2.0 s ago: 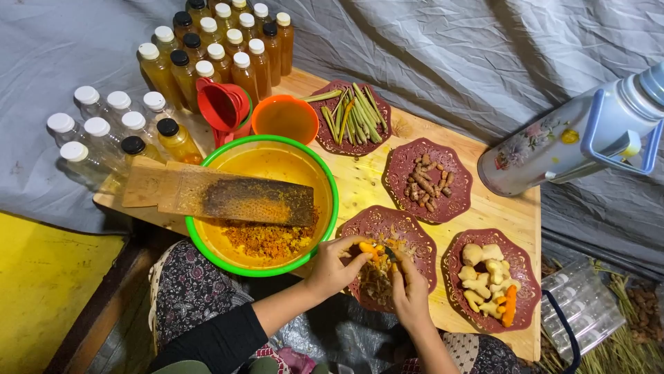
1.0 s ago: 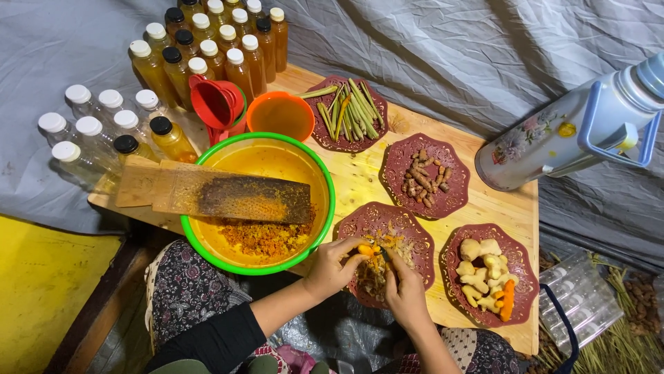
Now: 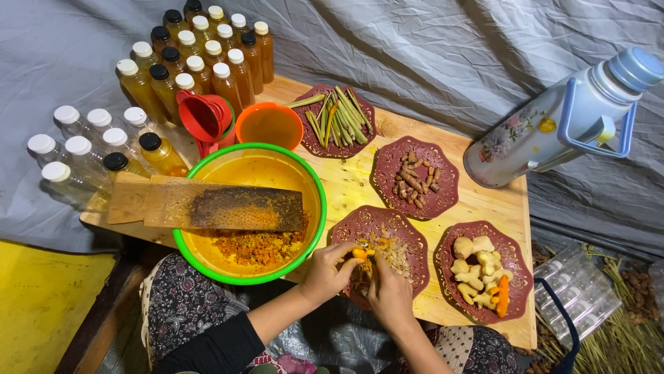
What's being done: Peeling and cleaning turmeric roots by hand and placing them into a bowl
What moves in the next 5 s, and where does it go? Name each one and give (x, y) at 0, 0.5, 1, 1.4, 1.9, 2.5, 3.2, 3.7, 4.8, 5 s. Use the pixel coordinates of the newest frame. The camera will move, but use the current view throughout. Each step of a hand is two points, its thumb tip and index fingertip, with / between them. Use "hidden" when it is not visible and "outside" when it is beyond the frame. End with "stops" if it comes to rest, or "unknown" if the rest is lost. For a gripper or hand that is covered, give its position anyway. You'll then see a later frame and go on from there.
small knife with pink handle: (373, 263) (380, 262) (373, 262) (373, 262) (373, 263) (374, 268) (388, 261) (390, 263) (384, 268) (384, 268)
right hand: (379, 274)/(380, 249) (386, 277)/(382, 256) (382, 278)/(378, 259) (384, 274)/(381, 256) (377, 275)/(379, 257) (376, 280)/(369, 265) (386, 267)/(377, 263) (394, 271)/(385, 267) (389, 280)/(386, 262) (389, 279)/(385, 261)

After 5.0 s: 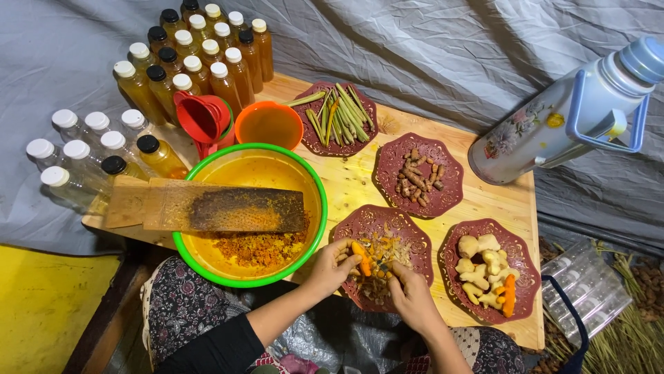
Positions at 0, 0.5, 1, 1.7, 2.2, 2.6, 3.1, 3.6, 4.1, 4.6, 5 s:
right hand: (392, 281)/(389, 262) (391, 279)/(389, 287) (390, 277)/(378, 248) (392, 283)/(381, 245) (387, 279)/(381, 248) (390, 282)/(382, 249) (389, 280)/(380, 247) (385, 275)/(381, 250) stops

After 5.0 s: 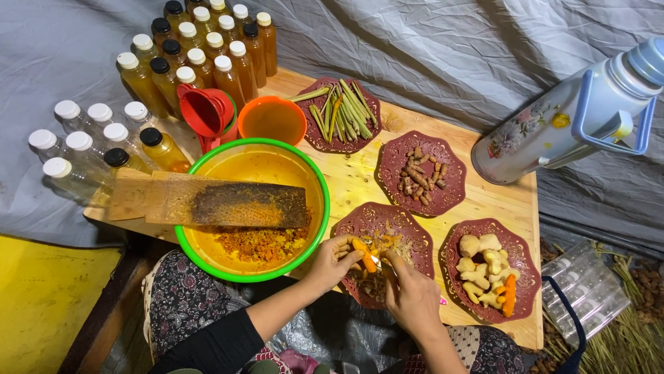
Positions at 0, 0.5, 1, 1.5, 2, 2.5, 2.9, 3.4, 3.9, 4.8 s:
orange turmeric root: (365, 256) (365, 256) (366, 252) (365, 252) (365, 255) (367, 259) (367, 260) (367, 251) (366, 239) (318, 282)
small knife with pink handle: (380, 265) (389, 265) (403, 257) (381, 264) (382, 265) (384, 265) (388, 267) (402, 259) (400, 239) (474, 273)
left hand: (362, 256)/(364, 247) (360, 257)/(365, 248) (360, 250)/(364, 247) (358, 248)/(364, 247) (360, 254)/(365, 248) (365, 260)/(368, 256) (365, 262)/(371, 255) (361, 251)/(369, 239) (358, 238)/(364, 224) (305, 282)/(315, 264)
right hand: (391, 272)/(388, 249) (393, 269)/(384, 254) (408, 265)/(412, 250) (394, 278)/(384, 244) (389, 272)/(386, 245) (389, 271)/(386, 253) (390, 277)/(389, 256) (400, 263)/(398, 253) (396, 245)/(402, 228) (465, 264)/(461, 253)

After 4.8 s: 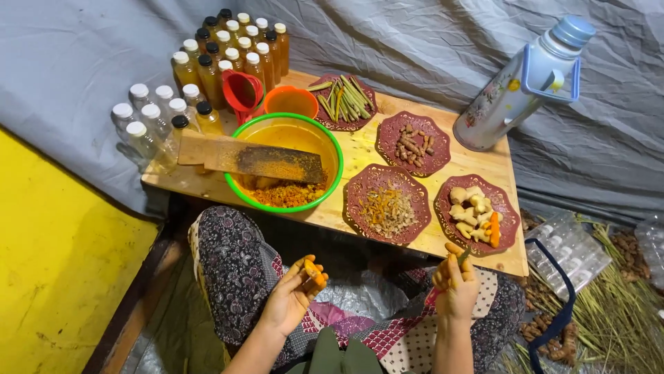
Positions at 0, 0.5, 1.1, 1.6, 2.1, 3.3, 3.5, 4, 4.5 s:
orange turmeric root: (314, 273) (322, 273) (328, 281) (327, 285) (341, 291) (358, 273) stops
small knife with pink handle: (460, 263) (457, 271) (458, 287) (454, 290) (437, 295) (399, 289) (417, 291) (416, 299) (404, 295)
left hand: (302, 273)/(311, 257) (309, 273)/(318, 258) (316, 280)/(326, 264) (316, 284)/(324, 267) (331, 289)/(338, 272) (353, 272)/(355, 256) (355, 271)/(358, 258) (357, 272)/(360, 262) (355, 271)/(360, 264)
right hand: (451, 255)/(448, 246) (450, 264)/(444, 254) (456, 280)/(450, 269) (451, 280)/(445, 270) (429, 288)/(424, 278) (389, 287)/(387, 284) (408, 288)/(411, 279) (402, 297)/(408, 289) (409, 291)/(400, 267)

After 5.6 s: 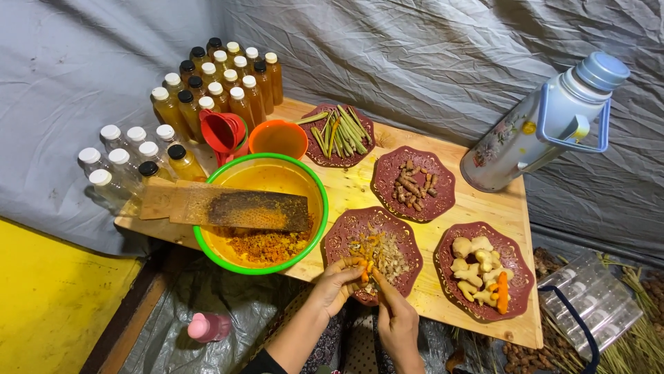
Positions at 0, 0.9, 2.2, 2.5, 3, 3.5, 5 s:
orange turmeric root: (366, 270) (364, 273) (363, 267) (368, 266) (358, 261) (357, 260) (363, 270)
left hand: (361, 270)/(362, 260) (361, 275)/(359, 261) (367, 278)/(357, 254) (367, 276)/(364, 250) (358, 268)/(353, 246) (359, 268)/(349, 247) (355, 270)/(366, 261)
right hand: (384, 303)/(378, 273) (381, 297)/(377, 273) (380, 290)/(377, 272) (381, 282)/(377, 270) (372, 285)/(375, 263) (373, 287)/(371, 265) (372, 299)/(366, 273)

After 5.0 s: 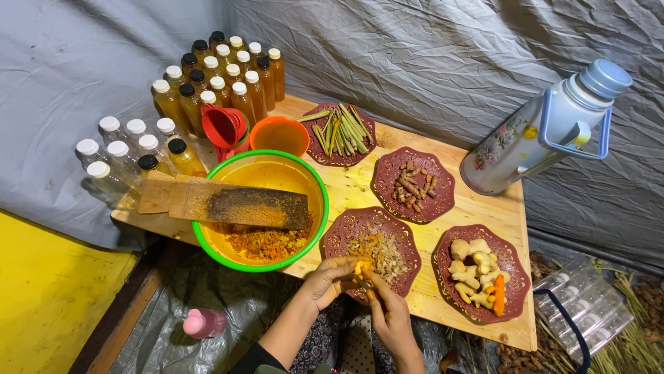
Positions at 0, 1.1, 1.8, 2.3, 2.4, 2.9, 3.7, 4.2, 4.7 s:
orange turmeric root: (362, 268) (369, 273) (370, 269) (366, 256) (367, 255) (372, 260) (360, 255) stops
small knife with pink handle: (368, 287) (364, 282) (391, 274) (369, 280) stops
left hand: (354, 268)/(365, 260) (358, 269)/(365, 270) (357, 267)/(368, 257) (355, 265)/(361, 247) (356, 266)/(361, 248) (361, 273)/(361, 258) (358, 273)/(358, 239) stops
right hand: (370, 298)/(365, 272) (376, 293)/(368, 273) (388, 282)/(388, 259) (367, 294)/(364, 264) (371, 295)/(366, 264) (373, 292)/(370, 271) (373, 296)/(368, 268) (373, 296)/(370, 268) (377, 299)/(371, 266)

